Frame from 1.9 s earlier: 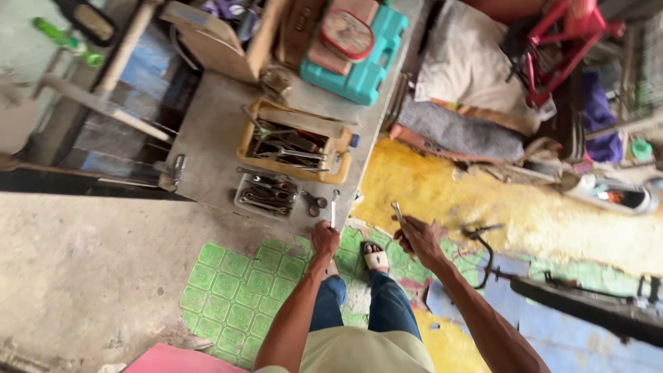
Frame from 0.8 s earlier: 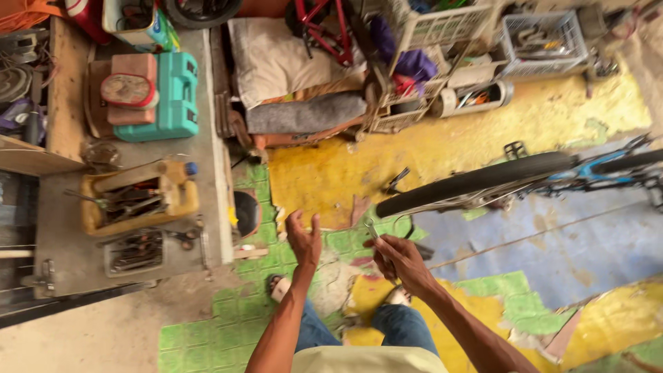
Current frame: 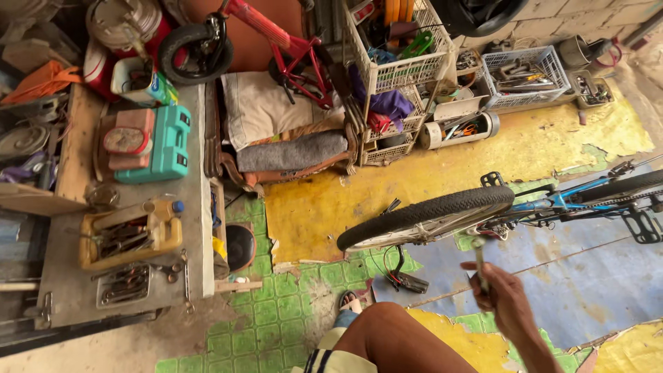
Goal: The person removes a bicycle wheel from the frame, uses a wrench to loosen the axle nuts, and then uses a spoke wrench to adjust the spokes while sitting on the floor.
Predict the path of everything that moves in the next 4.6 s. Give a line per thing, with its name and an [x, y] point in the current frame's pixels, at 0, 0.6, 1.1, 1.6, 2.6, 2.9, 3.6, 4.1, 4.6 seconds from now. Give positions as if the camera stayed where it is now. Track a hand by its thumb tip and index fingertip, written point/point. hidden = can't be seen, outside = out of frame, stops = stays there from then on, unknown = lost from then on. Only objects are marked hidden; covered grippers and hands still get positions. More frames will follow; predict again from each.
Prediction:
small silver combination wrench: [480, 261] [488, 183] [399, 206] [401, 213] [405, 213] [409, 207] [412, 205] hidden hidden
blue bicycle with black-tired front wheel: [430, 221] [430, 221] [430, 221] [430, 221] [430, 221] [430, 221] [430, 221] [424, 228] [418, 233]
left hand: [452, 265]/[439, 257] [423, 175]/[414, 183] [398, 186]/[389, 193] [383, 206]/[376, 212] [430, 194]/[416, 221] [429, 194]/[418, 218] [424, 196]/[414, 217] [387, 203]/[390, 226] [393, 203]/[393, 227]
right hand: [488, 265]/[466, 265] [487, 173]/[471, 155] [417, 199]/[399, 204] [413, 207]/[397, 211] [405, 202]/[395, 215] [409, 213]/[416, 213] [411, 206]/[421, 209] [411, 206]/[425, 207] [405, 206]/[418, 211]

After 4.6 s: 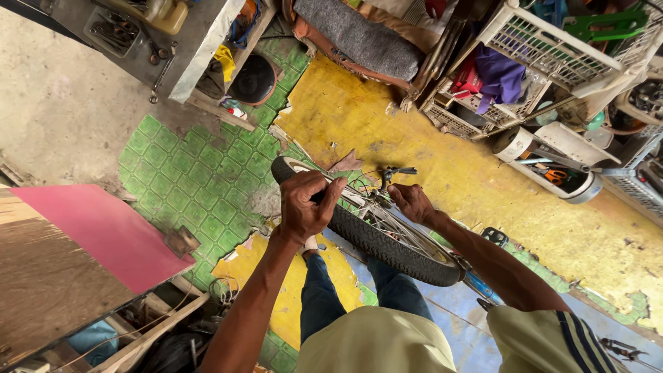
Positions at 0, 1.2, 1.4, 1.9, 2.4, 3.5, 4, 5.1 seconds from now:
small silver combination wrench: hidden [303, 202] [276, 174] [209, 105] [145, 38] [131, 15] [129, 27] hidden
blue bicycle with black-tired front wheel: [371, 220] [391, 213] [384, 205] [344, 185] [344, 185] [344, 185] [344, 185] hidden
left hand: [341, 179]/[322, 198] [302, 199]/[299, 199] [276, 174]/[272, 171] [174, 96]/[174, 98] [149, 42]/[145, 41] [129, 14]/[126, 6] [132, 27]/[124, 15] [143, 14]/[140, 8]
right hand: [391, 187]/[401, 201] [399, 182]/[397, 186] [405, 185]/[395, 183] [371, 159]/[376, 122] [378, 160]/[389, 146] [357, 161]/[368, 137] [210, 44]/[221, 30] [167, 3]/outside

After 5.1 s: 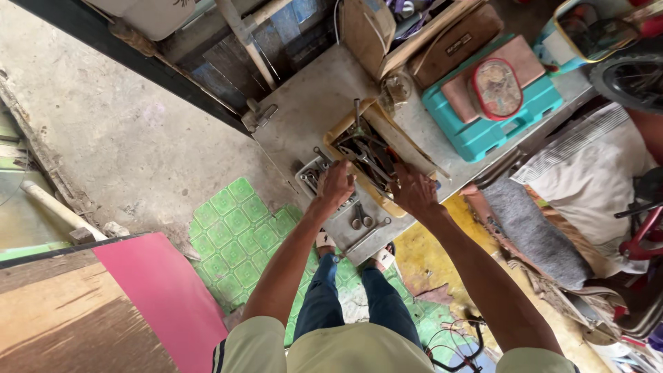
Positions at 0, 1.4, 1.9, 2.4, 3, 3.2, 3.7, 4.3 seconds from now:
bunch of assorted hand tools: [369, 153] [369, 153] [373, 151] [372, 145] [370, 144] [371, 144] [367, 140] [363, 139]
left hand: [354, 175]/[349, 162] [368, 166]/[365, 148] [364, 147]/[370, 125] [379, 167]/[399, 139] [365, 156]/[379, 141] [363, 154]/[376, 139] [361, 150]/[374, 135] [358, 149]/[369, 132]
right hand: [391, 181]/[397, 163] [406, 157]/[415, 145] [422, 146]/[427, 139] [416, 132]/[429, 117] [424, 152]/[430, 139] [391, 173]/[385, 169] [382, 174]/[392, 154] [378, 175]/[384, 152]

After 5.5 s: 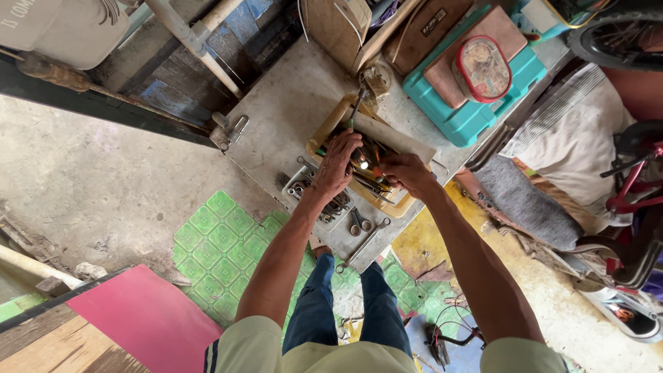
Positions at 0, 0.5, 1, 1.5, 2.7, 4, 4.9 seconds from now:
large silver open-end wrench: hidden [403, 180] [435, 187] [419, 176] hidden hidden outside
left hand: [348, 165]/[360, 146] [349, 160]/[362, 140] [370, 177]/[374, 150] [407, 187]/[405, 169] outside outside outside
right hand: [381, 168]/[379, 167] [420, 183]/[416, 185] [464, 202]/[457, 199] [445, 199]/[439, 194] outside outside outside

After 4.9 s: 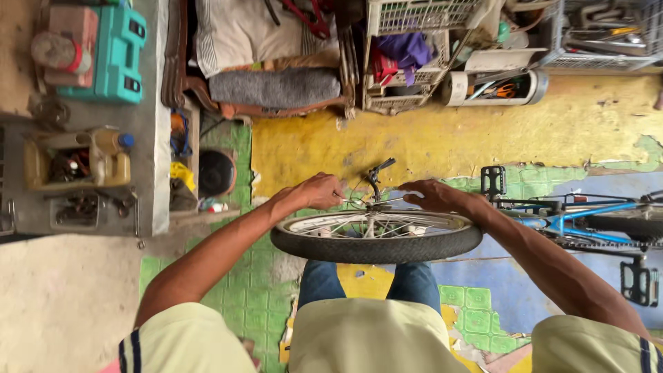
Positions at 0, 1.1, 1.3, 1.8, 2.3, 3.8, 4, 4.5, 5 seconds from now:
small silver combination wrench: [348, 200] [354, 211] [355, 213] [357, 214] [360, 212] stops
blue bicycle with black-tired front wheel: [375, 230] [375, 230] [375, 230] [375, 230] [375, 230] [376, 241] [375, 242] [377, 243] [373, 235]
left hand: [338, 204]/[341, 197] [350, 217]/[354, 210] [344, 218]/[346, 215] [347, 220]/[348, 217] [352, 218]/[353, 216] [362, 224]/[345, 229] [361, 220]/[349, 227] [363, 223]/[352, 228] [366, 218]/[369, 210]
right hand: [404, 198]/[398, 189] [399, 205]/[392, 206] [400, 204]/[392, 208] [400, 209]/[387, 207] [400, 209]/[388, 207] [386, 202]/[405, 215] [383, 199]/[399, 212] [392, 195]/[395, 206] [399, 206]/[389, 205]

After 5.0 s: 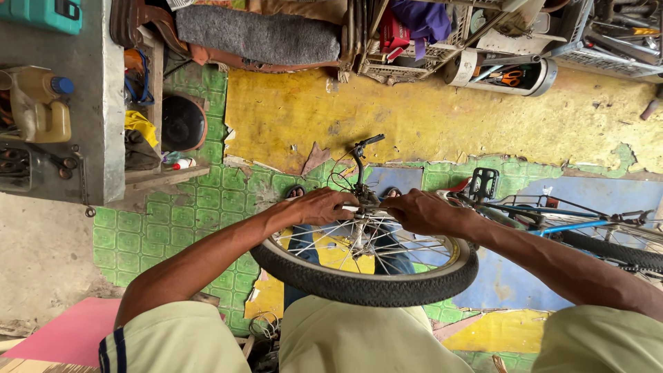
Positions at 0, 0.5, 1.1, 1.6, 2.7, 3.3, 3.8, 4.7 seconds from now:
right hand: [393, 212]/[382, 207] [380, 214]/[378, 216] [388, 207]/[381, 204] [389, 198]/[377, 195] [389, 206]/[390, 209] [390, 202]/[386, 203] [380, 203]/[394, 210] [384, 198]/[372, 193]

